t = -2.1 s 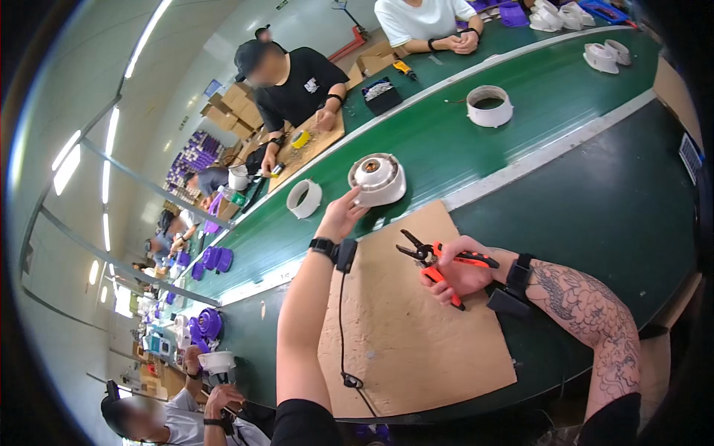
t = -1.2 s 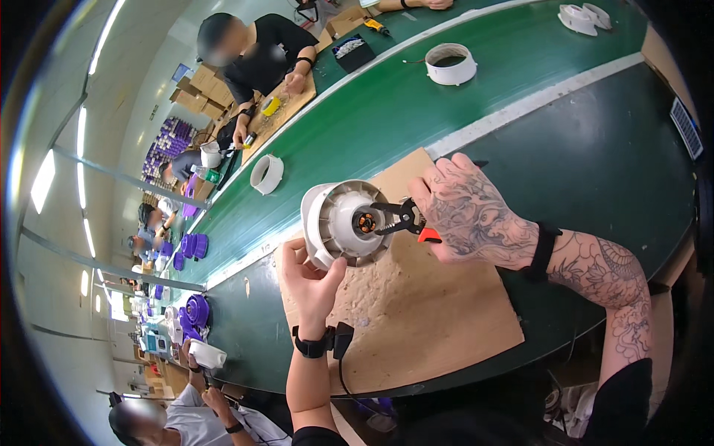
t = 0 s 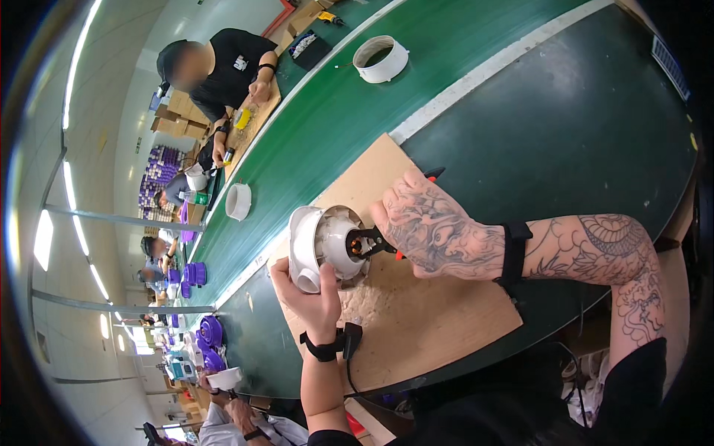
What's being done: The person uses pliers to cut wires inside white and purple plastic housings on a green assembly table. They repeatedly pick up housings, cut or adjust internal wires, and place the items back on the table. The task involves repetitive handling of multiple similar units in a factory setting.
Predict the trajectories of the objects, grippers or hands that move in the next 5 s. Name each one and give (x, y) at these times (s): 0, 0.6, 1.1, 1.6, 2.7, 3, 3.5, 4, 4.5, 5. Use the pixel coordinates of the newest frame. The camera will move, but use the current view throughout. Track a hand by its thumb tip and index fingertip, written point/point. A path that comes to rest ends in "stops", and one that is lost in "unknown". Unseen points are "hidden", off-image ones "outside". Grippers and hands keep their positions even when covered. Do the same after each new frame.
red and black pliers: (386, 240) (389, 246) (395, 261) (385, 272) (389, 249) (392, 250) (395, 249) (394, 247) (394, 246) (399, 250)
white plastic housing: (328, 246) (329, 249) (326, 256) (302, 258) (331, 259) (335, 259) stops
left hand: (326, 264)/(299, 261) (326, 264)/(299, 261) (326, 268)/(295, 262) (311, 288)/(274, 285) (308, 236)/(301, 247) (314, 234)/(304, 246) (319, 229)/(307, 239) (317, 228)/(306, 237) (316, 226)/(306, 239) (320, 233)/(307, 247)
right hand: (420, 245)/(404, 221) (420, 259)/(408, 229) (417, 275)/(415, 247) (392, 303)/(405, 288) (418, 254)/(401, 222) (426, 250)/(406, 221) (428, 262)/(407, 223) (428, 258)/(406, 221) (414, 246)/(406, 216) (427, 260)/(413, 230)

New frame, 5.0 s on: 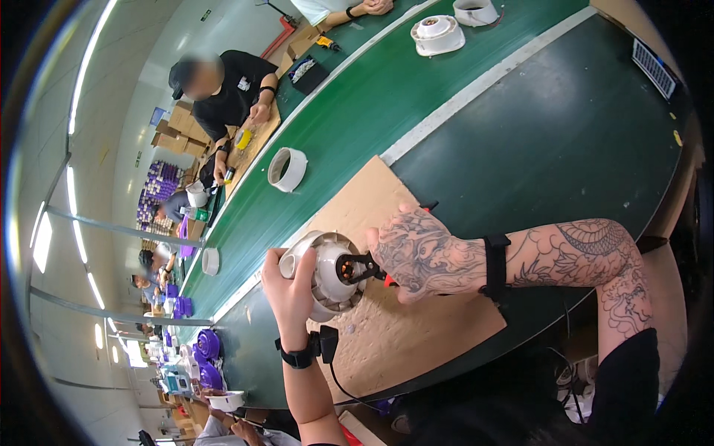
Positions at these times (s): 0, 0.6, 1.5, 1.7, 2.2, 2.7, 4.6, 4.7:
red and black pliers: (382, 268) (390, 263) (421, 291) (429, 294) (438, 293) (422, 282) (394, 207) (391, 208)
white plastic housing: (325, 273) (330, 252) hidden hidden hidden hidden hidden hidden
white plastic housing: (437, 36) (437, 36) (437, 36) (437, 36) (437, 36) (437, 36) (379, 104) (382, 106)
left hand: (310, 251)/(298, 263) (319, 250)/(299, 255) (459, 267)/(436, 247) (466, 267)/(447, 246) (470, 294)/(463, 275) (425, 361)/(423, 351) (365, 114)/(359, 107) (366, 115)/(361, 107)
right hand: (407, 277)/(394, 250) (412, 278)/(419, 264) (402, 305)/(403, 300) (399, 313)/(400, 310) (411, 304)/(407, 311) (398, 299)/(395, 293) (400, 203)/(400, 233) (400, 203)/(400, 233)

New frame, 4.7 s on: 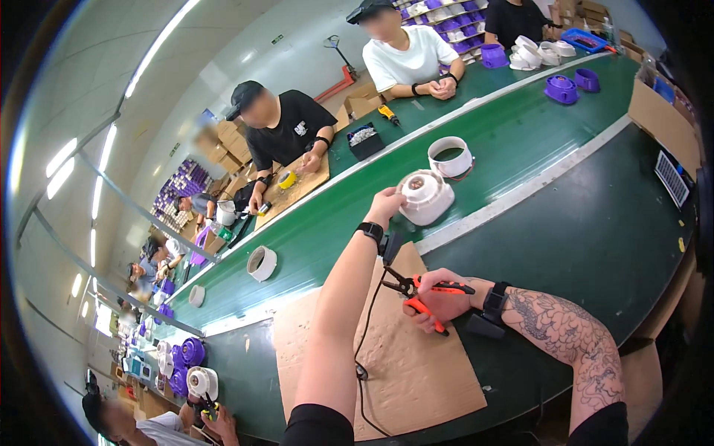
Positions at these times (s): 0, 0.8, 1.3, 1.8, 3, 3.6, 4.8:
red and black pliers: (415, 292) (436, 303) (409, 300) (407, 314) (394, 329) (392, 340) (391, 336)
white plastic housing: (425, 196) (338, 275) (341, 304) (351, 303) (348, 299) (336, 308) (323, 286)
left hand: (408, 201)/(405, 191) (337, 273)/(332, 256) (337, 290)/(335, 274) (343, 294)/(336, 278) (339, 312)/(304, 280) (329, 324)/(289, 300) (315, 331)/(268, 303)
right hand: (424, 289)/(417, 314) (435, 289)/(426, 310) (417, 318)/(420, 289) (425, 328)/(420, 301) (398, 350)/(418, 346) (391, 360)/(401, 351) (389, 363)/(405, 342)

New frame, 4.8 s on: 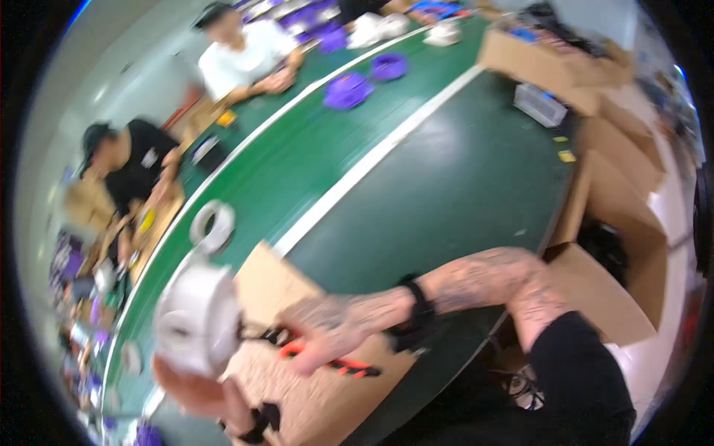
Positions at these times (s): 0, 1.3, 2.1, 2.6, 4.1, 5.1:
red and black pliers: (292, 343) (322, 357) (327, 331) (369, 346) (359, 338) (366, 333)
white plastic housing: (201, 318) outside outside hidden hidden hidden
purple plastic housing: (347, 90) (347, 90) (347, 90) (347, 90) (284, 143) (251, 226)
left hand: (220, 368)/(165, 357) outside outside outside (278, 168)/(268, 152) (247, 252)/(232, 239)
right hand: (305, 370)/(311, 343) (335, 347)/(331, 371) (322, 324)/(335, 341) (376, 345)/(366, 359) (359, 343)/(376, 360) (377, 326)/(373, 358)

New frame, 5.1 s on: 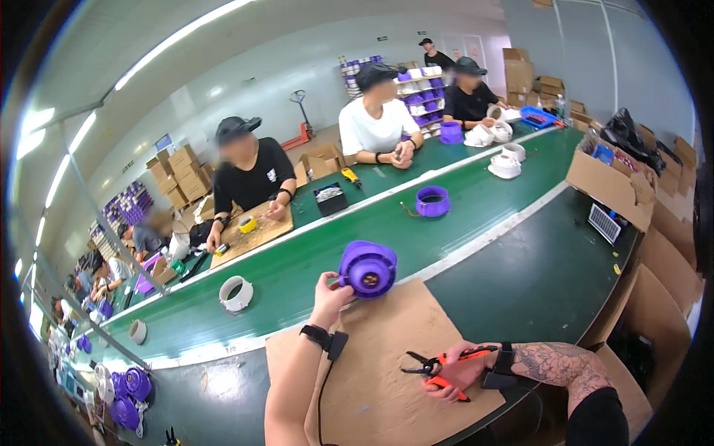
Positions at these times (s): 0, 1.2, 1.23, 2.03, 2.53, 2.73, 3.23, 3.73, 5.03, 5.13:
red and black pliers: (440, 368) (372, 344) (373, 344) (372, 354) (369, 350) (355, 353) (368, 354) (392, 407) (377, 354) (374, 360)
purple plastic housing: (367, 269) (322, 334) (323, 334) (325, 340) (297, 330) (296, 327) (279, 328) (233, 223) stops
left hand: (353, 288)/(341, 274) (316, 362)/(301, 354) (315, 361)/(300, 355) (322, 356)/(301, 348) (305, 345)/(270, 331) (302, 338)/(270, 324) (258, 317)/(267, 316) (376, 365)/(380, 335) (277, 301)/(270, 295) (281, 299)/(275, 293)
right hand: (451, 363)/(435, 390) (384, 356)/(380, 331) (383, 357)/(380, 332) (382, 366)/(382, 344) (369, 355)/(381, 360) (362, 370)/(372, 355) (371, 362)/(374, 370) (411, 414)/(398, 416) (390, 361)/(394, 352) (387, 369)/(390, 359)

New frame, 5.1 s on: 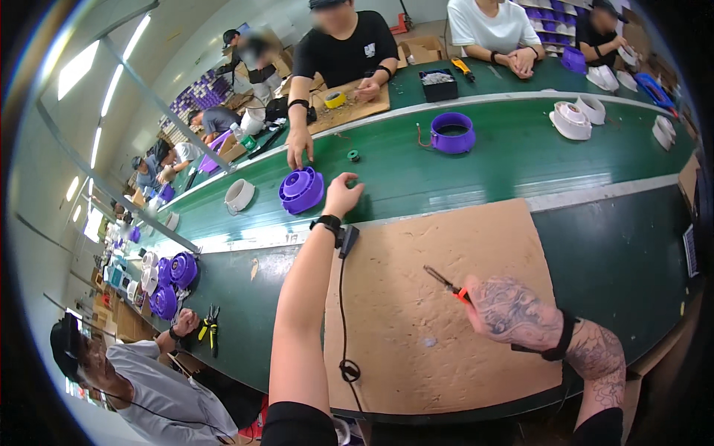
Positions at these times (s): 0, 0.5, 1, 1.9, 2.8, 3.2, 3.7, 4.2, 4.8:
red and black pliers: (461, 293) (481, 271) (483, 239) (454, 235) (464, 231) (481, 230) (463, 248) (457, 240) (463, 234)
left hand: (362, 185)/(356, 178) (423, 229)/(425, 227) (497, 298)/(484, 241) (467, 279)/(467, 236) (477, 282)/(444, 220) (484, 302)/(463, 227) (467, 273)/(448, 232) (471, 293)/(455, 244) (421, 165)/(419, 155)
right hand: (472, 310)/(479, 297) (495, 275)/(478, 277) (488, 242)/(481, 236) (465, 272)/(458, 231) (472, 266)/(457, 249) (473, 258)/(464, 238) (452, 293)/(444, 252) (448, 275)/(441, 259) (440, 260)/(447, 263)

